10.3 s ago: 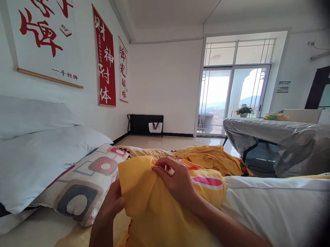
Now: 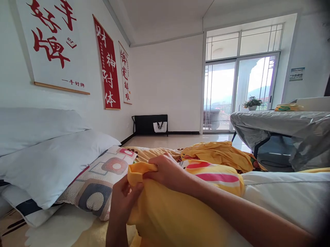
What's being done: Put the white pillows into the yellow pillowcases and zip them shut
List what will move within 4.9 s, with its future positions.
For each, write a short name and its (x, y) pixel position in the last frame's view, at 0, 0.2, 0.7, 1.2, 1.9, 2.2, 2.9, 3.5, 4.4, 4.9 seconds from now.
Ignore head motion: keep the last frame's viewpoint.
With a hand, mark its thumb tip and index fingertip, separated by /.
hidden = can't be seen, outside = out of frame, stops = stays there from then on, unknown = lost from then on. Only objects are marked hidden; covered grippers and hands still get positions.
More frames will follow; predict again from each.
yellow pillowcase with rabbit print: (178, 206) (178, 208) (181, 206) (192, 183) (177, 199) (175, 195) (166, 183) (171, 187) (168, 185) (162, 183)
white pillow: (281, 199) (281, 199) outside outside outside outside outside outside outside outside
right hand: (144, 175)/(154, 177) (144, 179)/(154, 179) (193, 177)/(201, 182) (217, 132)/(216, 139) (226, 164)/(231, 171) (221, 153)/(224, 159) unknown

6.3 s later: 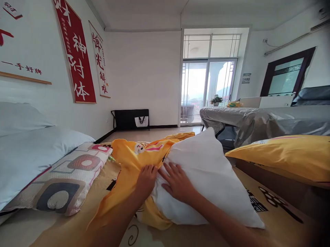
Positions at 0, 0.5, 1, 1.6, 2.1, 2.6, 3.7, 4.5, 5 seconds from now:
yellow pillowcase with rabbit print: (131, 172) (133, 172) (132, 174) (137, 183) (137, 184) (138, 181) (125, 188) (130, 195) (130, 188)
white pillow: (204, 178) (200, 177) (197, 173) (196, 186) (194, 186) (190, 182) (181, 189) (177, 164) (181, 171)
left hand: (154, 173)/(157, 170) (163, 207)/(161, 204) (172, 197)/(173, 193) (155, 228)/(155, 223) (159, 218)/(161, 219) (151, 227)/(157, 224) (164, 209)/(159, 210) (181, 206)/(178, 198) (175, 193)/(170, 192)
right hand: (163, 185)/(159, 171) (177, 202)/(165, 195) (159, 170)/(157, 171) (178, 215)/(166, 202) (170, 209)/(169, 203) (160, 185)/(160, 188) (189, 212)/(173, 202) (163, 169)/(160, 169) (171, 183)/(172, 186)

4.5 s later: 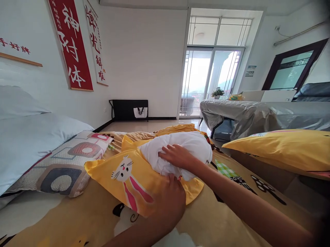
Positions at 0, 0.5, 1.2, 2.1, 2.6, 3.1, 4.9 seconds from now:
yellow pillowcase with rabbit print: (131, 180) (132, 174) (128, 178) hidden hidden (162, 143) (152, 159)
white pillow: (178, 152) (181, 160) (192, 185) (221, 172) (190, 178) (169, 182) (164, 198)
left hand: (180, 190)/(177, 183) (175, 178)/(171, 178) (165, 169)/(161, 171) unknown
right hand: (164, 157)/(162, 157) (171, 170)/(172, 172) (179, 162)/(171, 157) (182, 162)/(172, 155) unknown

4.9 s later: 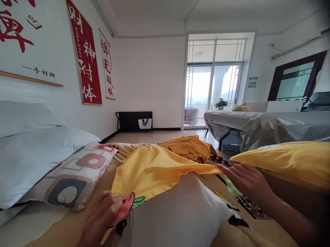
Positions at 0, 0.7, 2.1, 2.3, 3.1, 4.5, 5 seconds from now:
yellow pillowcase with rabbit print: (155, 172) (160, 199) (148, 182) (152, 180) (150, 176) stops
left hand: (115, 215)/(128, 203) outside/(140, 244) unknown
right hand: (229, 173)/(217, 167) (234, 210)/(240, 219) (178, 182)/(176, 182) (180, 170)/(181, 171) (153, 158)/(156, 154) (200, 207)/(188, 198) (217, 196)/(205, 191)

